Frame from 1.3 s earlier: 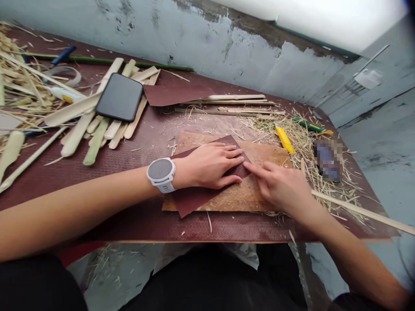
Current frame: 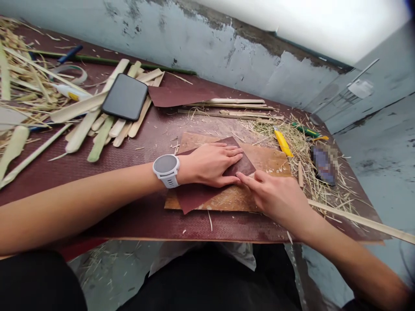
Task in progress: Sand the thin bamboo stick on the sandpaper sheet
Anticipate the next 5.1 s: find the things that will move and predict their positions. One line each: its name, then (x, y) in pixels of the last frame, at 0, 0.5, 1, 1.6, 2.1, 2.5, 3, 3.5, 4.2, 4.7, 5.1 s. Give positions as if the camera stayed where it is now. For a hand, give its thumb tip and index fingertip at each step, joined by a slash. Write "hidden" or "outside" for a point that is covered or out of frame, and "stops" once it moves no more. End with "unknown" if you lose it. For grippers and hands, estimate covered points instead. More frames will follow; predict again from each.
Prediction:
thin bamboo stick: (327, 208) (336, 209) (342, 202) (346, 217) (347, 222) (341, 230) (347, 231) (342, 226) (344, 232) (353, 212) (333, 203)
small maroon sandpaper sheet: (209, 175) (208, 174) (207, 172) (207, 174) (208, 172) (209, 174) (208, 174) (209, 174) (210, 175) (211, 169) (231, 159)
left hand: (240, 182)/(243, 155) (239, 182)/(243, 155) (240, 184)/(241, 155) (240, 184)/(241, 155) (241, 183)/(245, 156) (241, 183)/(249, 163) (240, 184)/(248, 164) (241, 184)/(249, 163) (242, 184)/(249, 163) (234, 188)/(248, 171) (218, 176)/(228, 190)
right hand: (254, 181)/(239, 169) (258, 182)/(245, 169) (259, 180)/(247, 170) (260, 181)/(248, 168) (261, 181)/(250, 169) (258, 182)/(246, 170) (267, 176)/(258, 162) (259, 183)/(248, 170) (261, 183)/(251, 169) (270, 174)/(258, 168) (264, 179)/(254, 176)

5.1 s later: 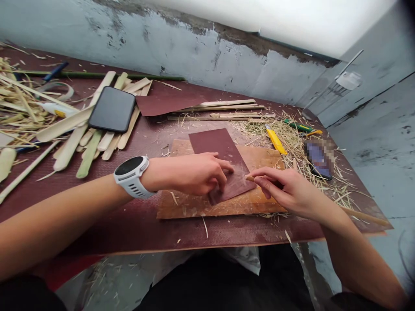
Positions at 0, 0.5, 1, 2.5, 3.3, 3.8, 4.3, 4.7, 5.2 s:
thin bamboo stick: (324, 203) (313, 195) (320, 168) (326, 179) (323, 186) (321, 184) (322, 179) (322, 181) (319, 180)
left hand: (211, 182)/(222, 196) (239, 187)/(239, 186) (236, 187)/(232, 155) (233, 195)/(227, 148) stops
right hand: (256, 182)/(247, 180) (250, 188)/(247, 189) (246, 170)/(241, 166) (251, 166)/(241, 157) (251, 180)/(233, 171) (251, 184)/(231, 174) (252, 175)/(235, 166) (247, 172)/(234, 163) (243, 177)/(228, 168)

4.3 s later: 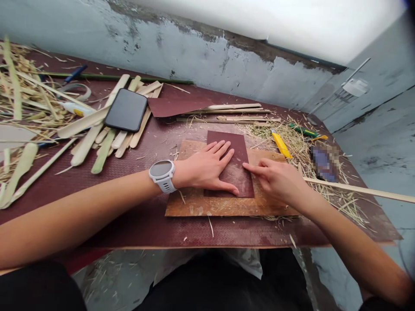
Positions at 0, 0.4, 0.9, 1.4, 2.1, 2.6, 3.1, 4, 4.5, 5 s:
thin bamboo stick: (329, 184) (329, 185) (326, 185) (327, 187) (331, 191) (332, 200) (338, 181) (325, 181) (332, 186) (337, 195)
small maroon sandpaper sheet: (228, 163) (228, 165) (229, 163) (229, 165) (229, 165) (229, 165) (230, 166) (219, 157) (219, 159) (219, 161)
right hand: (257, 178)/(241, 168) (253, 174)/(240, 165) (249, 179)/(234, 170) (247, 175)/(236, 165) (247, 180)/(234, 171) (252, 182)/(238, 172) (255, 168)/(243, 161) (254, 178)/(240, 168) (253, 175)/(240, 165) (248, 174)/(239, 163)

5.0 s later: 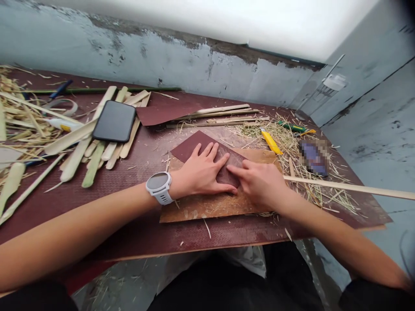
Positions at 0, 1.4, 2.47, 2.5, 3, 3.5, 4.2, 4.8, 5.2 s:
thin bamboo stick: (323, 183) (324, 186) (322, 180) (321, 186) (315, 179) (323, 163) (297, 160) (297, 158) (300, 161)
left hand: (236, 192)/(228, 152) (236, 191)/(228, 152) (235, 190)/(228, 151) (235, 191)/(228, 151) (236, 191)/(228, 152) (235, 192)/(228, 152) (238, 171)/(238, 165) (235, 168)/(239, 166) (233, 167)/(235, 165)
right hand: (240, 172)/(231, 161) (249, 177)/(239, 166) (250, 172)/(239, 162) (250, 172)/(239, 162) (248, 175)/(235, 166) (253, 155)/(245, 148) (247, 166)/(239, 153) (244, 168)/(242, 159) (245, 167)/(244, 159)

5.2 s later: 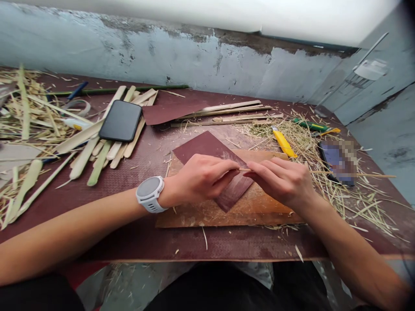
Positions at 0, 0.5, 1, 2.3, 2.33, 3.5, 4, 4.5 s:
thin bamboo stick: (319, 173) (323, 165) (318, 168) (317, 168) (317, 169) (320, 171) (323, 169) (329, 172)
left hand: (235, 174)/(238, 172) (234, 172)/(237, 168) (236, 175)/(238, 171) (243, 174)/(234, 181) (243, 175)/(234, 180) (234, 170)/(236, 169) (235, 171)/(237, 170) (236, 187)/(224, 165)
right hand: (250, 175)/(249, 166) (251, 171)/(248, 159) (250, 172)/(254, 166) (253, 174)/(243, 163) (252, 174)/(242, 162) (257, 168)/(247, 157) (252, 169)/(249, 158) (254, 170)/(247, 164)

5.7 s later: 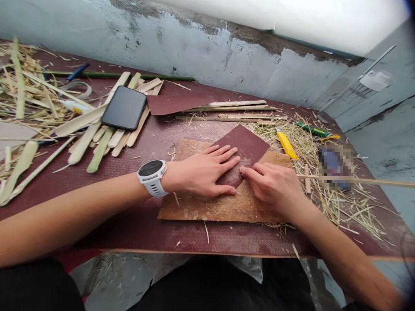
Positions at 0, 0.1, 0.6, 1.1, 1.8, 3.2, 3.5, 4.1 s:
thin bamboo stick: (329, 178) (325, 179) (326, 166) (326, 181) (338, 163) (338, 166) (344, 168) (332, 180)
right hand: (250, 179)/(243, 176) (246, 186)/(238, 182) (252, 175)/(246, 175) (249, 182)/(243, 181) (252, 174)/(245, 174) (256, 172)/(249, 171) (254, 176)/(246, 176) (256, 182)/(245, 176)

